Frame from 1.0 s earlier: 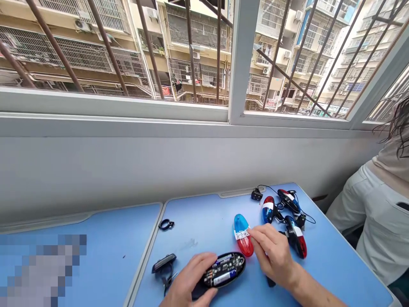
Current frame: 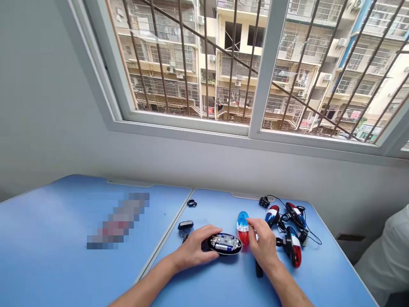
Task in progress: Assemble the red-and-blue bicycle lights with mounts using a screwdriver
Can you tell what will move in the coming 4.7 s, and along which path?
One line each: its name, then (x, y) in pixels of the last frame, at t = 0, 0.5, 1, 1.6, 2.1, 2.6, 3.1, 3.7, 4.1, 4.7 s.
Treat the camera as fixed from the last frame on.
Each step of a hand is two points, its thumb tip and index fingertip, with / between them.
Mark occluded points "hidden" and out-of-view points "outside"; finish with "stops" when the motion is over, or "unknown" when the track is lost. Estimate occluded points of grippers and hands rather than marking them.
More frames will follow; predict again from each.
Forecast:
black oval bicycle light base: (224, 244) (221, 250) (220, 253) (221, 255) (222, 259) (223, 259) (225, 262) (225, 262) (223, 263) (221, 261)
red-and-blue light cover: (243, 229) (243, 229) (243, 229) (242, 227) (238, 225) (241, 223) (229, 226) (227, 232) (236, 223) (239, 226)
left hand: (213, 254)/(224, 234) (213, 261)/(219, 246) (209, 263)/(218, 249) (210, 266)/(219, 252) (211, 272)/(220, 255) (209, 270)/(220, 255) (214, 276)/(221, 258) (214, 278)/(223, 256) (209, 274)/(221, 257) (206, 271)/(223, 249)
right hand: (252, 225)/(245, 221) (256, 223)/(250, 216) (255, 222)/(252, 217) (251, 226)/(252, 233) (238, 219)/(240, 227) (245, 213)/(243, 221) (230, 222)/(229, 218) (229, 236)/(225, 222) (236, 227)/(236, 216) (241, 234)/(240, 219)

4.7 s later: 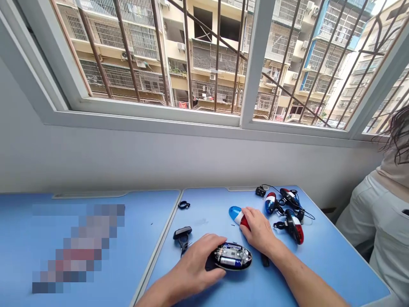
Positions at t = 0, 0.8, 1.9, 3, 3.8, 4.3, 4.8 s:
black oval bicycle light base: (231, 257) (225, 271) (228, 244) (222, 251) stops
red-and-blue light cover: (240, 218) (231, 227) (233, 225) (224, 242) stops
left hand: (216, 272)/(230, 245) (209, 285)/(224, 261) (218, 256)/(225, 236) (212, 259)/(223, 231) (218, 240)/(225, 233) (216, 240)/(223, 227) (216, 238)/(224, 233)
right hand: (244, 226)/(240, 212) (238, 235)/(229, 220) (237, 236)/(234, 222) (236, 253)/(222, 234) (237, 252)/(224, 237) (235, 251)/(222, 235) (234, 255)/(221, 236)

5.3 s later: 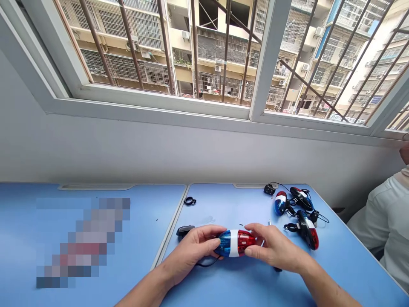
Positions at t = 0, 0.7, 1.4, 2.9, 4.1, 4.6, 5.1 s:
black oval bicycle light base: (235, 251) (234, 252) (232, 252) (229, 258) (229, 256) (224, 239) (226, 247)
red-and-blue light cover: (235, 243) (235, 247) (234, 244) (231, 251) (232, 249) (224, 229) (227, 235)
left hand: (224, 241)/(230, 233) (224, 250)/(230, 235) (223, 254)/(231, 233) (220, 267)/(231, 246) (222, 265)/(231, 240) (222, 230)/(227, 230) (225, 235)/(227, 241)
right hand: (247, 252)/(242, 233) (249, 259)/(242, 247) (245, 259)/(237, 235) (253, 222)/(248, 220) (254, 224)/(249, 226) (255, 225)/(249, 226) (244, 253)/(239, 224)

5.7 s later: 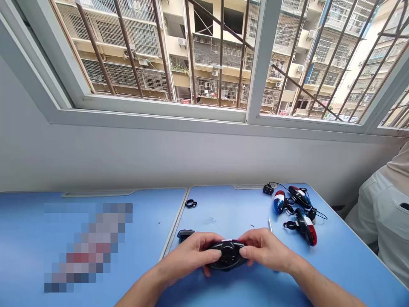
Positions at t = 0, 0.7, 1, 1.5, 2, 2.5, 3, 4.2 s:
small black screw: (243, 237) (243, 237) (243, 237) (243, 237) (243, 237) (244, 237) (245, 240) (241, 247)
left hand: (224, 257)/(233, 252) (219, 278)/(235, 245) (221, 272)/(236, 255) (221, 280)/(237, 255) (220, 272)/(237, 245) stops
right hand: (241, 253)/(233, 252) (239, 257)/(241, 261) (244, 252)/(240, 257) (242, 274)/(233, 257) (255, 232)/(248, 231) (247, 237)/(246, 242) (251, 241)/(246, 246) (248, 243)/(246, 256)

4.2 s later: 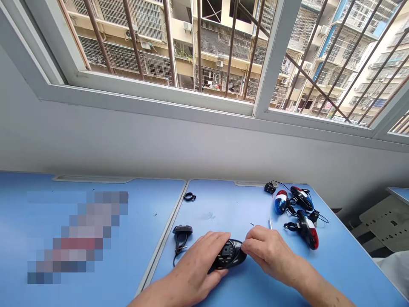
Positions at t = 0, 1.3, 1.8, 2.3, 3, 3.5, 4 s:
black oval bicycle light base: (228, 254) (228, 254) (228, 254) (225, 251) (233, 247) (230, 249) (231, 255)
left hand: (218, 269)/(235, 242) (218, 270)/(235, 244) (218, 269)/(233, 243) (220, 269)/(233, 238) (219, 273)/(233, 241) (210, 269)/(231, 228) (212, 272)/(231, 241)
right hand: (249, 243)/(246, 256) (250, 244)/(243, 251) (254, 229)/(248, 230) (246, 258)/(237, 256) (238, 277)/(233, 226) (251, 267)/(229, 229) (245, 274)/(230, 230)

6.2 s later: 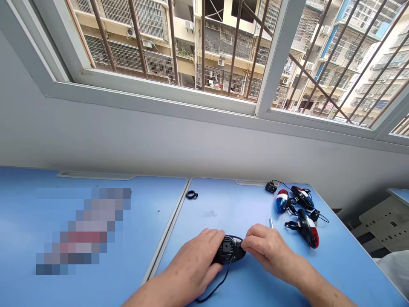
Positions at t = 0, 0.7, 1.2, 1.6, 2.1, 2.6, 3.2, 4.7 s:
black oval bicycle light base: (227, 250) (226, 248) (223, 241) (223, 239) (225, 236) (240, 228) (237, 227) (236, 230)
black-handled screwdriver: (270, 223) (270, 223) (270, 223) (270, 223) (277, 237) (262, 205) (267, 207) (260, 214)
left hand: (215, 265)/(226, 253) (216, 263)/(226, 248) (213, 255)/(225, 230) (213, 249)/(225, 229) (217, 246)/(228, 222) (229, 237)/(245, 222) (225, 236)/(240, 219) (225, 239)/(242, 222)
right hand: (249, 243)/(243, 253) (252, 236)/(243, 239) (249, 243)/(237, 238) (273, 207)/(261, 200) (282, 256)/(271, 256) (263, 201)/(266, 187) (269, 207)/(272, 191) (266, 216)/(263, 199)

